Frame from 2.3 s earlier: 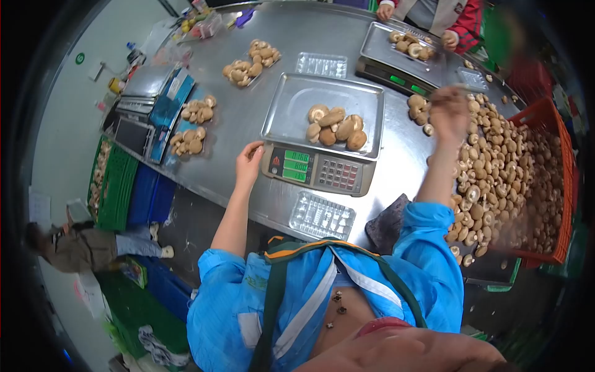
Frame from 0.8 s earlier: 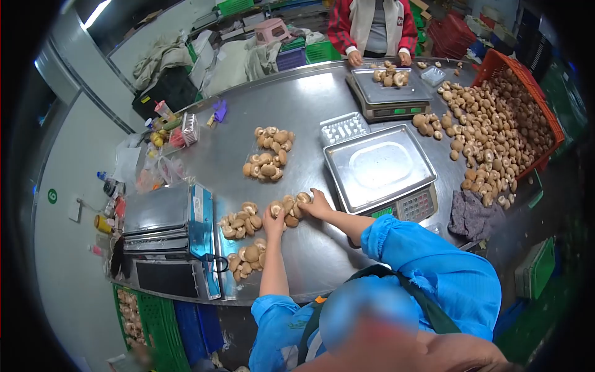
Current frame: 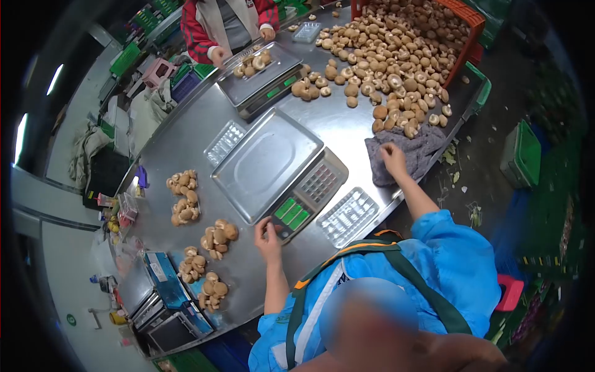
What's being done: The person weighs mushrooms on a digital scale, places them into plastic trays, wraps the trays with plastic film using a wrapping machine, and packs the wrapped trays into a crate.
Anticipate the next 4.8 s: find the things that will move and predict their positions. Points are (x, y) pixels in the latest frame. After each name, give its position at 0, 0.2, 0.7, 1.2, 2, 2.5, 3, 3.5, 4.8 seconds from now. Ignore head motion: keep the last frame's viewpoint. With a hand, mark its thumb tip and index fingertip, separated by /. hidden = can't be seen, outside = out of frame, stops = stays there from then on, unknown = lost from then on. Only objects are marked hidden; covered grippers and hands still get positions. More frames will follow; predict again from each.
clear plastic tray of mushrooms: (349, 217) (349, 217) (349, 217) (350, 215) (343, 216) (343, 200) (347, 116) (370, 90) (281, 158)
left hand: (268, 224)/(268, 220) (319, 203)/(317, 198) (340, 217)/(338, 214) (356, 206)/(354, 201) (321, 222)/(317, 217) (349, 180)/(344, 174) (347, 94)/(344, 93) (366, 81)/(373, 81) (291, 249)/(291, 244)
right hand: (381, 149)/(382, 148) (385, 109)/(387, 104) (381, 118)/(380, 109) (384, 129)/(383, 126) (363, 195)/(367, 193) (369, 129)/(367, 119) (405, 79)/(402, 74) (438, 88)/(435, 86) (348, 91)/(351, 80)

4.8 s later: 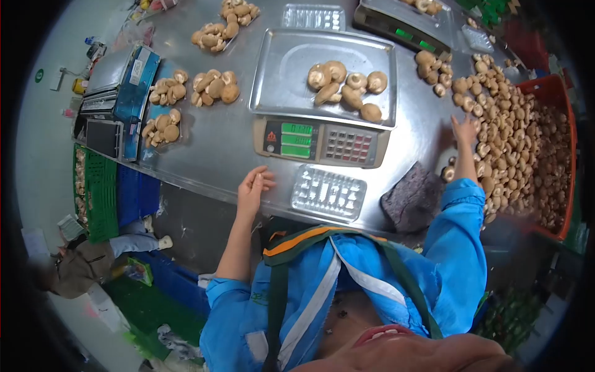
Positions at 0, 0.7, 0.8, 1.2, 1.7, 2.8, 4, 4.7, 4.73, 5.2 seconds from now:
clear plastic tray of mushrooms: (346, 89) (346, 89) (346, 89) (346, 89) (346, 89) (346, 89) (346, 89) (346, 89) (346, 89) (273, 92)
brown mushroom: hidden hidden hidden hidden (456, 144) (350, 83) (350, 83) (350, 83) (350, 83) hidden
left hand: (260, 174)/(266, 167) (288, 150)/(293, 141) (283, 150)/(287, 140) (285, 160)/(287, 151) (280, 187)/(280, 175) (261, 122)/(257, 106) (276, 156)/(279, 151) (267, 113)/(260, 95) (280, 101)/(271, 84) (243, 92)/(227, 77)
right hand: (455, 117)/(467, 115) (382, 90)/(389, 76) (408, 100)/(411, 91) (446, 163)/(455, 154) (456, 138)/(463, 129) (429, 109)/(424, 104) (343, 86)/(360, 62) (397, 95)/(415, 90) (394, 91)/(411, 89) (270, 97)/(310, 69)

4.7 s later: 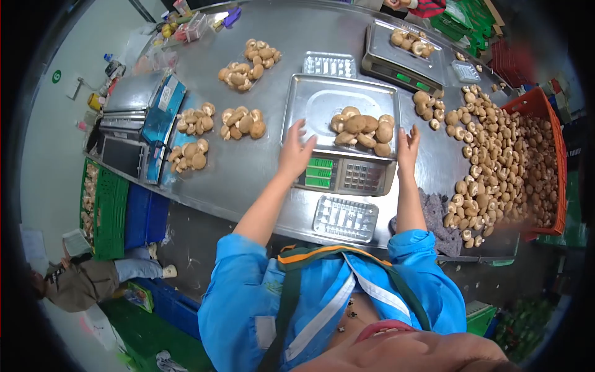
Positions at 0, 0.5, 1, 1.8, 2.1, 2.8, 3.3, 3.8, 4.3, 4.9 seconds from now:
clear plastic tray of mushrooms: (363, 130) (307, 130) (243, 162) (243, 135) stops
clear plastic tray of mushrooms: (345, 219) (345, 219) (345, 219) (345, 219) (343, 217) (362, 221) (359, 222) (370, 228) (440, 168) (476, 196)
left hand: (314, 138)/(305, 123) (286, 128)/(270, 115) (222, 159)/(210, 149) (244, 155)/(239, 136) (302, 209)/(304, 192) (342, 216)/(337, 205) (346, 206)/(345, 199) (393, 219)/(395, 212) (451, 159)/(450, 152) (478, 177)/(482, 183)
right hand: (400, 129)/(412, 126) (308, 134)/(339, 113) (244, 166)/(266, 145) (383, 214)/(390, 215) (374, 216)/(378, 221) (394, 217)/(396, 219) (392, 221)/(394, 225) (465, 213)/(464, 213) (483, 208)/(488, 203) (502, 217)/(506, 214)

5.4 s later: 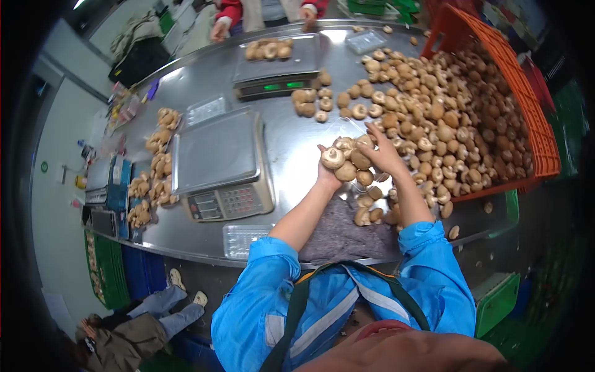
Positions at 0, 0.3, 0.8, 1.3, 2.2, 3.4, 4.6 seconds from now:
clear plastic tray of mushrooms: (349, 159) (262, 158) (210, 159) stops
small dark brown mushroom: hidden hidden (251, 144) (283, 144) (189, 172) hidden hidden
left hand: (317, 144)/(345, 139) (224, 161)/(245, 146) (186, 191)/(177, 178) (176, 162)/(172, 147) (171, 157)/(170, 146) (175, 240)/(175, 235) (180, 202)/(182, 197)
right hand: (359, 145)/(371, 123) (245, 139)/(252, 126) (211, 146)/(215, 135) (287, 143)/(294, 128) (215, 155)/(212, 137) (196, 160)/(194, 147) (373, 173)/(379, 160)

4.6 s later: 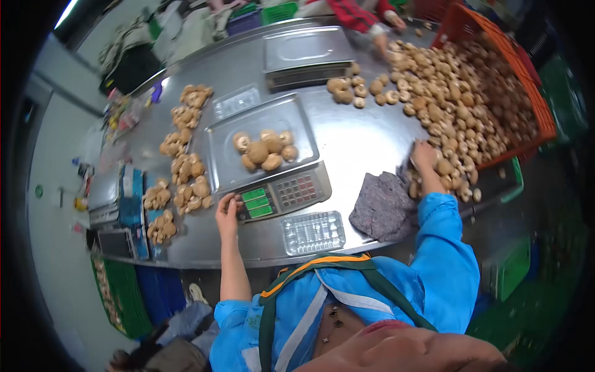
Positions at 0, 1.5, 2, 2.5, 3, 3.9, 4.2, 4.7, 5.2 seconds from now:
clear plastic tray of mushrooms: (264, 150) (267, 149) (203, 201) (200, 234) stops
left hand: (233, 200)/(233, 194) (257, 143)/(246, 130) (196, 209)/(177, 202) (183, 239)/(173, 230) (205, 263)/(203, 257) (302, 281)/(299, 272) (291, 289)/(288, 281) (282, 303)/(281, 294) (290, 288)/(289, 281)
right hand: (415, 150)/(419, 138) (278, 147)/(295, 126) (209, 218)/(208, 182) (217, 237)/(214, 220) (317, 215)/(321, 207) (386, 191)/(393, 176) (360, 207)/(365, 191) (367, 203)/(372, 191) (426, 179)/(431, 173)

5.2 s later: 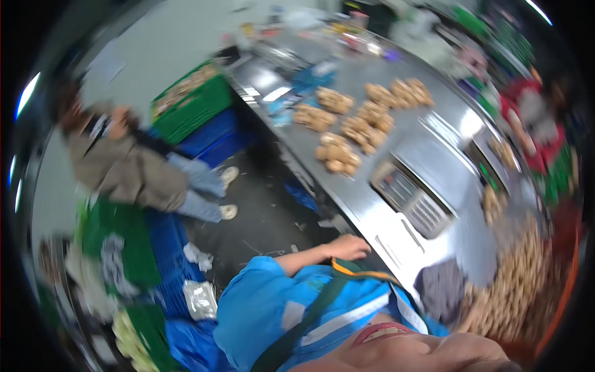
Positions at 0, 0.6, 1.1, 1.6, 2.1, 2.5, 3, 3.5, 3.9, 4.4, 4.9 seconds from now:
clear plastic tray of mushrooms: (400, 242) (400, 242) (402, 239) (440, 283) (481, 256) (483, 298) (492, 292) (481, 215) (448, 168) stops
large round brown mushroom: hidden hidden hidden hidden hidden hidden (487, 289) (475, 221) (435, 198) (451, 183) (466, 168)
left hand: (364, 255)/(367, 251) (378, 264)/(382, 261) (395, 262)/(404, 255) (447, 283)/(448, 277) (494, 245)/(492, 243) (492, 286)/(488, 288) (497, 276)/(496, 288) (473, 202)/(479, 205) (446, 178)/(444, 186) (466, 179)/(465, 172) (406, 143)/(407, 139)
right hand: (477, 295)/(481, 296) (419, 262)/(423, 269) (425, 258)/(425, 262) (457, 298)/(460, 295) (495, 286)/(506, 280) (490, 309)/(497, 313) (511, 307)/(515, 307) (492, 203)/(488, 196) (449, 156)/(449, 151) (475, 195)/(474, 192) (468, 262)/(478, 259)

